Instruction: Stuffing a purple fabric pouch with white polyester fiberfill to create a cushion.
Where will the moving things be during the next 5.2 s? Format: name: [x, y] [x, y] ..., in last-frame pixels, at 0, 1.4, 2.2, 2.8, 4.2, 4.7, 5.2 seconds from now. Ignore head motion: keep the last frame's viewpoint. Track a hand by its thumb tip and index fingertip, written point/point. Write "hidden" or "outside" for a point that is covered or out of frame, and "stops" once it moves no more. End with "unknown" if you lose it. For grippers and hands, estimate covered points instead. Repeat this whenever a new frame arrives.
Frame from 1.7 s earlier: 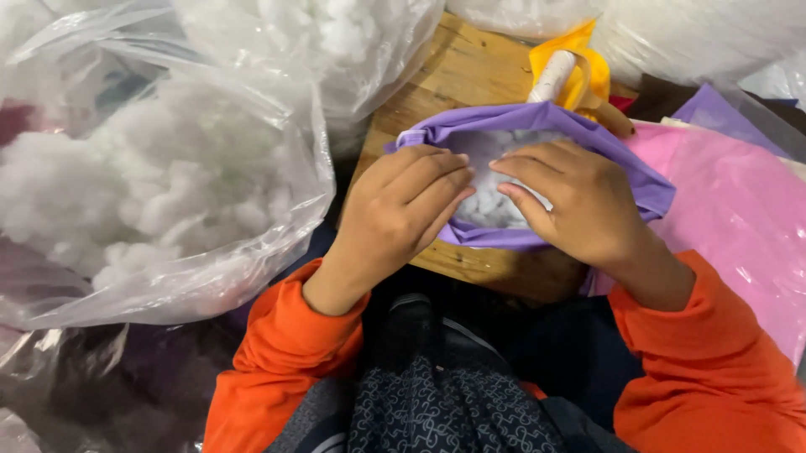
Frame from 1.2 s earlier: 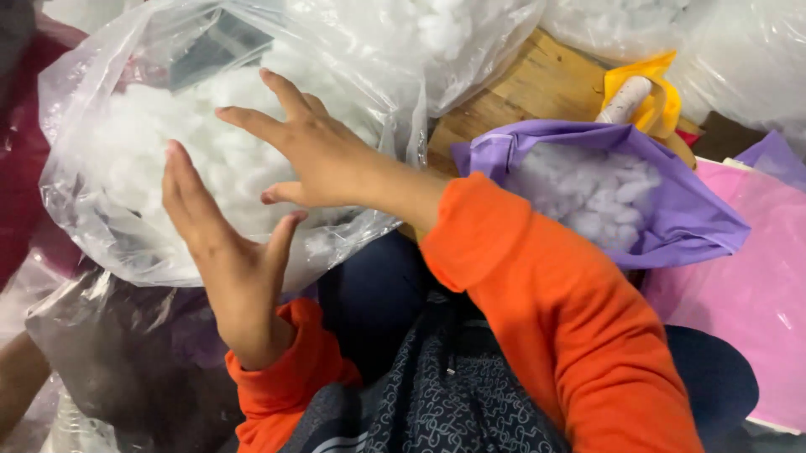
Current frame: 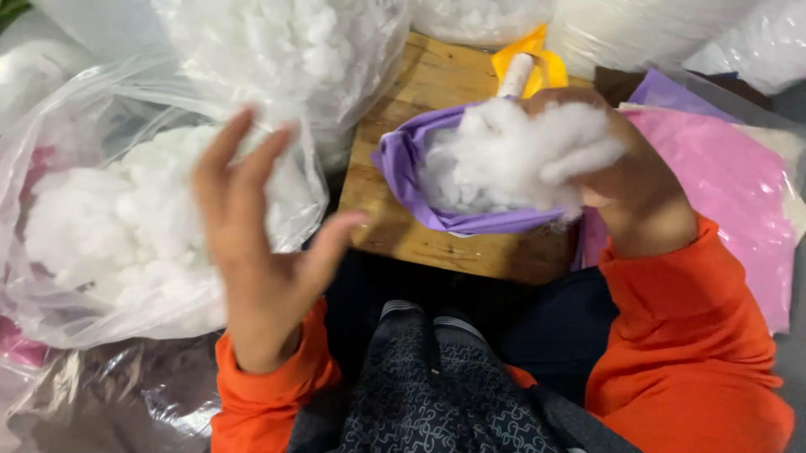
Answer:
handful of white fiberfill: [535, 151] [488, 185] [509, 152] [528, 153] [513, 167] [495, 187] [514, 182]
left hand: [370, 210]/[291, 128] [476, 183]/[481, 164] [508, 165]/[511, 134] [497, 139]/[497, 135] [495, 138]/[521, 115] [471, 174]/[497, 155] [502, 178]/[517, 158]
right hand: [551, 176]/[537, 107] [520, 209]/[505, 185] [545, 161]/[536, 123] [569, 146]/[558, 139] [535, 191]/[536, 156] [517, 187]/[497, 154] [527, 188]/[524, 173]

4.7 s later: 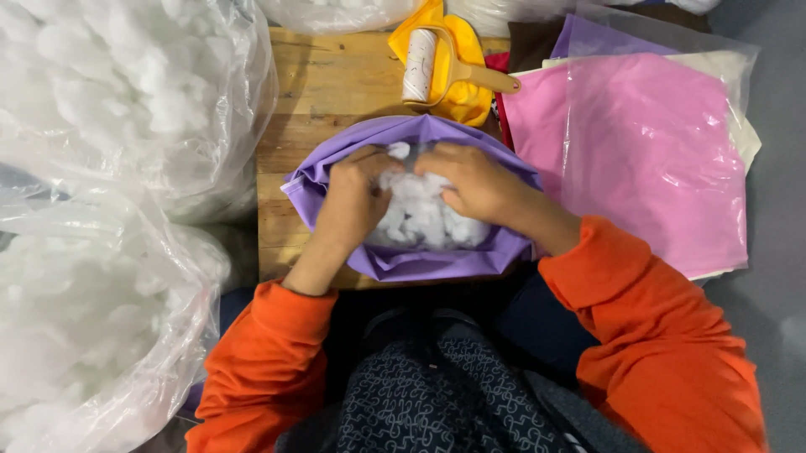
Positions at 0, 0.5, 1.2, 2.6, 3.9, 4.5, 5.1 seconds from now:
purple fabric pouch: [416, 198] [416, 198] [416, 198] [409, 175] [422, 186] stops
left hand: [387, 191]/[408, 168] [416, 198]/[425, 176] [413, 196]/[419, 165] [409, 231]/[414, 220] [384, 176]/[386, 158] [318, 155]/[311, 155] outside
right hand: [441, 194]/[409, 164] [446, 201]/[438, 188] [433, 199]/[419, 187] [462, 197]/[445, 175] [462, 164]/[464, 149] [432, 182]/[423, 174] [99, 367]/outside

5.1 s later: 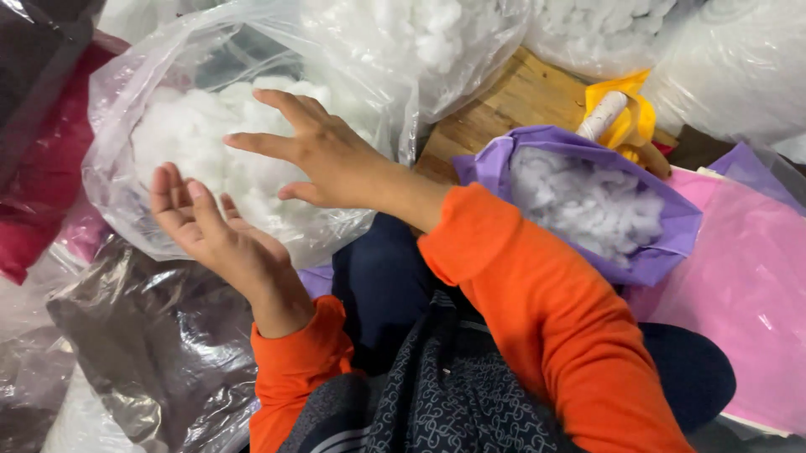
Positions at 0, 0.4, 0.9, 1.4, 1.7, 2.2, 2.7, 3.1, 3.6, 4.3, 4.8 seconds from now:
handful of white fiberfill: hidden [307, 184] [358, 159] [607, 194] [579, 177] [521, 115] [597, 177] [580, 142] [605, 192] [622, 198] [594, 167]
left hand: [194, 185]/[165, 172] [275, 176]/[244, 156] [309, 253]/[269, 100] [617, 207]/[637, 128] [583, 187]/[585, 160] [537, 121]/[508, 98] [617, 199]/[602, 182] [590, 172]/[587, 129] [614, 202]/[605, 179] [621, 205]/[608, 184] [570, 154]/[565, 142]
right hand: [288, 195]/[232, 142] [317, 182]/[309, 192] [350, 207]/[342, 164] [572, 235]/[599, 160] [613, 197]/[622, 172] [607, 210]/[605, 199] [616, 187]/[619, 192] [648, 230]/[651, 211] [628, 203]/[637, 204] [632, 202]/[649, 168] [662, 205]/[668, 188]

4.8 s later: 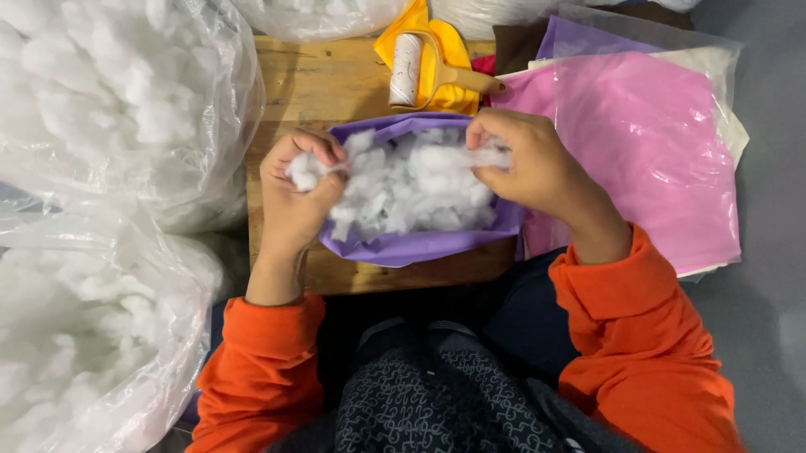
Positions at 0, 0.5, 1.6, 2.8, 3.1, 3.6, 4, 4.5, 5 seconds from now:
purple fabric pouch: [409, 190] [409, 190] [409, 190] [409, 190] [409, 190] [398, 161] [395, 162] [397, 160] [387, 168]
handful of white fiberfill: [384, 170] [399, 193] [335, 163] [398, 199] hidden hidden hidden hidden hidden
left hand: [350, 173]/[333, 167] [401, 188]/[392, 155] [368, 165]/[352, 160] [381, 232]/[386, 209] [317, 159]/[290, 158] [244, 161]/[220, 134] [218, 151]/[212, 141] [319, 149]/[308, 155] [380, 233]/[368, 187]
right hand: [477, 165]/[470, 148] [400, 213]/[393, 170] [486, 158]/[474, 148] [415, 197]/[407, 172] [514, 153]/[513, 128] [582, 104]/[566, 134] [581, 105]/[632, 142] [490, 148]/[492, 138] [402, 198]/[417, 181]

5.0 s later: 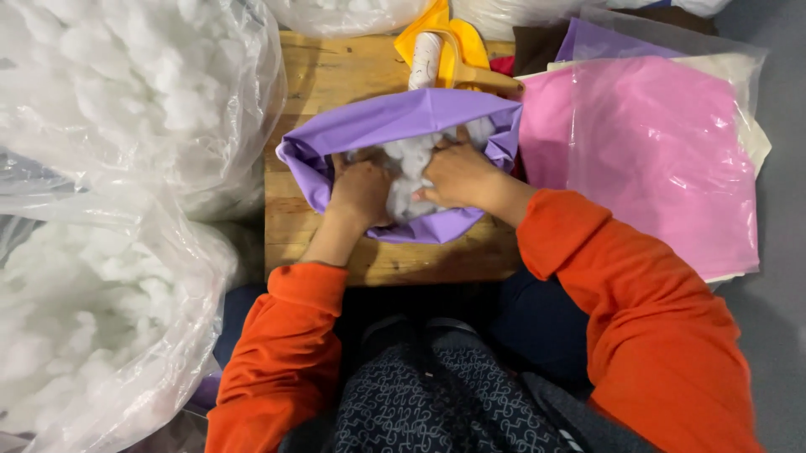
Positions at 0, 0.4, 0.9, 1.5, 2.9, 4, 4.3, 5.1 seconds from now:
purple fabric pouch: [403, 164] [407, 178] [420, 179] [409, 180] [406, 183] [427, 131] [425, 132] [408, 163]
left hand: [394, 227]/[384, 181] [398, 228]/[392, 188] [319, 137]/[327, 126] [431, 226]/[436, 151] [254, 185]/[274, 159] [245, 101]/[228, 108] [232, 107]/[231, 110] [199, 125]/[214, 89]
right hand: [416, 193]/[432, 178] [425, 197]/[444, 193] [412, 209]/[402, 183] [427, 197]/[433, 194] [545, 200]/[533, 177] [617, 103]/[601, 115] [642, 97]/[636, 107] [604, 151]/[615, 172]

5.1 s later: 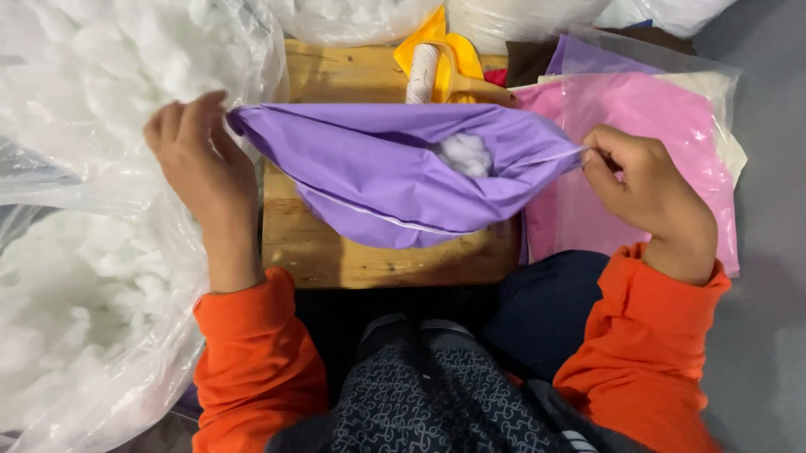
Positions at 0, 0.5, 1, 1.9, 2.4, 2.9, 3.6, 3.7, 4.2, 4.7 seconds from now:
purple fabric pouch: [405, 170] [418, 150] [411, 143] [415, 199] [389, 186] [412, 209] [402, 186] [390, 197] [389, 187] [384, 197]
left hand: [206, 129]/[221, 96] [412, 176]/[442, 143] [422, 181]/[412, 187] [441, 309]/[422, 312] [350, 180]/[353, 169] [376, 207]/[378, 177] [389, 212]/[388, 171] [360, 203]/[362, 162] [348, 207]/[351, 192] [385, 195]/[379, 185]
right hand: [590, 159]/[601, 179] [607, 149]/[597, 173] [544, 171]/[547, 166] [416, 164]/[408, 142] [441, 233]/[440, 204] [483, 216]/[482, 215] [437, 254]/[400, 211] [446, 271]/[400, 225] [439, 196]/[427, 173] [403, 187]/[394, 167]

